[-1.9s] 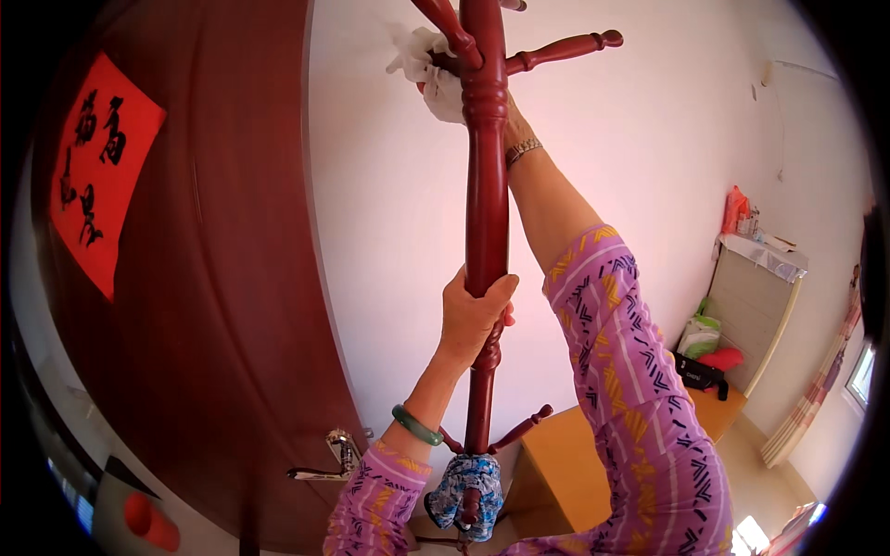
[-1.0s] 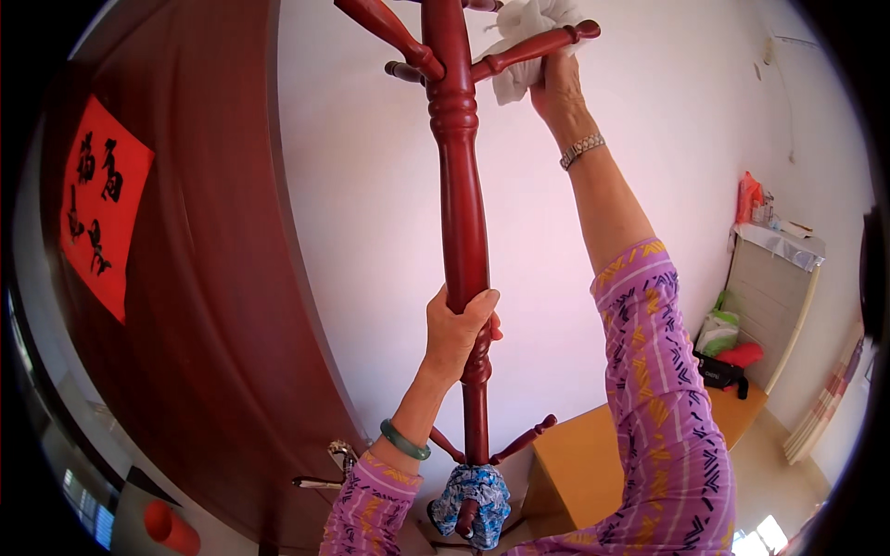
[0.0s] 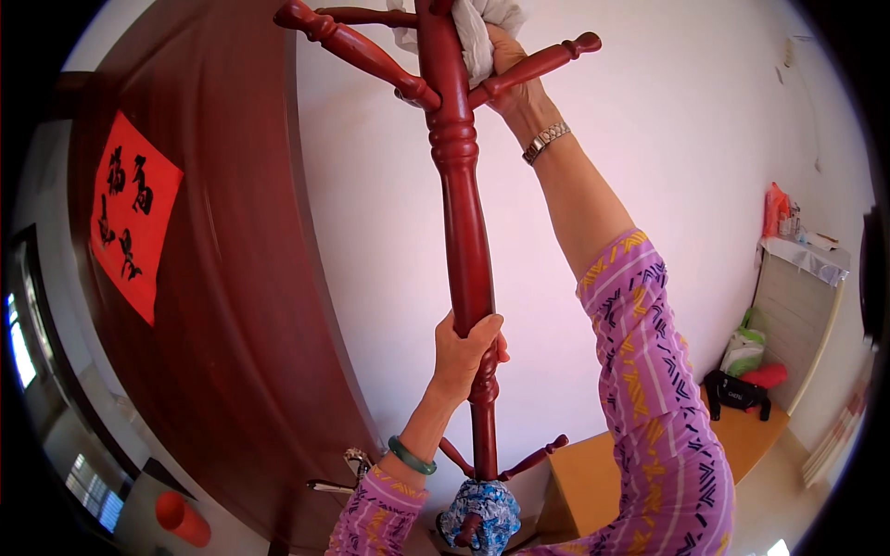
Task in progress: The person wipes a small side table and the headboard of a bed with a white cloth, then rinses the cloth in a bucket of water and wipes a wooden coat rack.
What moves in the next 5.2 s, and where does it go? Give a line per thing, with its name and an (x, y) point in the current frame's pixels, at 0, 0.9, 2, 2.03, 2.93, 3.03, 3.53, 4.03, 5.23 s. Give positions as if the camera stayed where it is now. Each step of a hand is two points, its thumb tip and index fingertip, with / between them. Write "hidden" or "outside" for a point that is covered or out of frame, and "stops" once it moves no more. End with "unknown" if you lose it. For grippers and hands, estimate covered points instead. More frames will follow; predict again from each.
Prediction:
white cloth: (473, 33) outside outside outside (523, 65) (577, 103) (487, 320) (496, 464) (546, 465)
left hand: (496, 318)/(493, 327) (522, 313)/(513, 315) (523, 320)/(511, 322) (526, 319)/(513, 321) (527, 313)/(515, 313) (523, 317)/(511, 316) (525, 356)/(525, 350) (472, 473)/(472, 453) (487, 513)/(477, 483)

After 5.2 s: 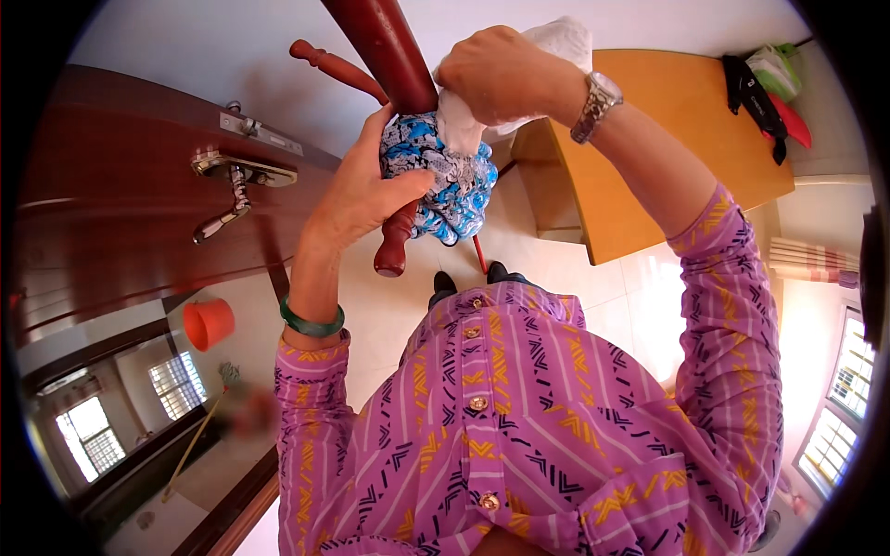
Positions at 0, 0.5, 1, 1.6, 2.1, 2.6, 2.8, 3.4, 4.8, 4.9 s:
white cloth: (526, 76) outside (348, 89) (349, 81) (628, 103) (400, 235) (402, 207) (540, 270) (452, 178) (458, 187)
left hand: (430, 173)/(409, 111) (425, 170)/(411, 121) (436, 175)/(421, 123) (438, 175)/(421, 124) (422, 132)/(411, 124) (445, 99)/(401, 57) (417, 85)/(402, 43) (380, 130)/(371, 96) (433, 193)/(424, 139) (438, 200)/(415, 140)
right hand: (489, 101)/(461, 82) outside (348, 103)/(342, 84) (339, 84)/(336, 70) (639, 65)/(630, 43) (387, 273)/(392, 195) (386, 226)/(408, 159) (539, 268)/(555, 245) (445, 202)/(440, 174) (451, 201)/(448, 186)

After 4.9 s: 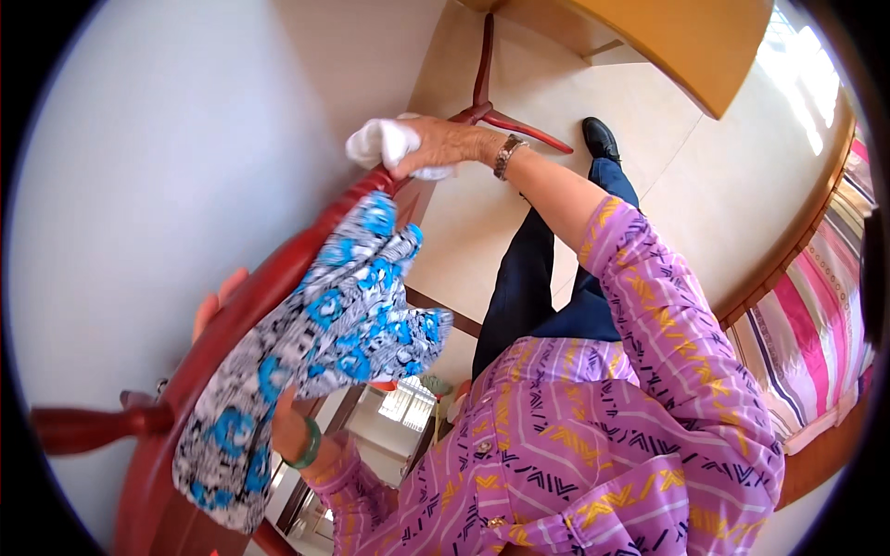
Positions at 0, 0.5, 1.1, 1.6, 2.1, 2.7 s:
white cloth: (389, 145) (389, 146) (432, 123) (405, 189) (541, 150) (533, 145)
left hand: (260, 350)/(201, 282) (284, 331)/(228, 317) (270, 312)/(238, 304) (267, 287)/(254, 258) (280, 253)/(242, 212) (462, 290)/(415, 270)
right hand: (391, 177)/(383, 151) (399, 188)/(396, 140) (468, 121)/(431, 121) (374, 215)/(358, 204) (519, 174)/(534, 156) (527, 175)/(522, 140)

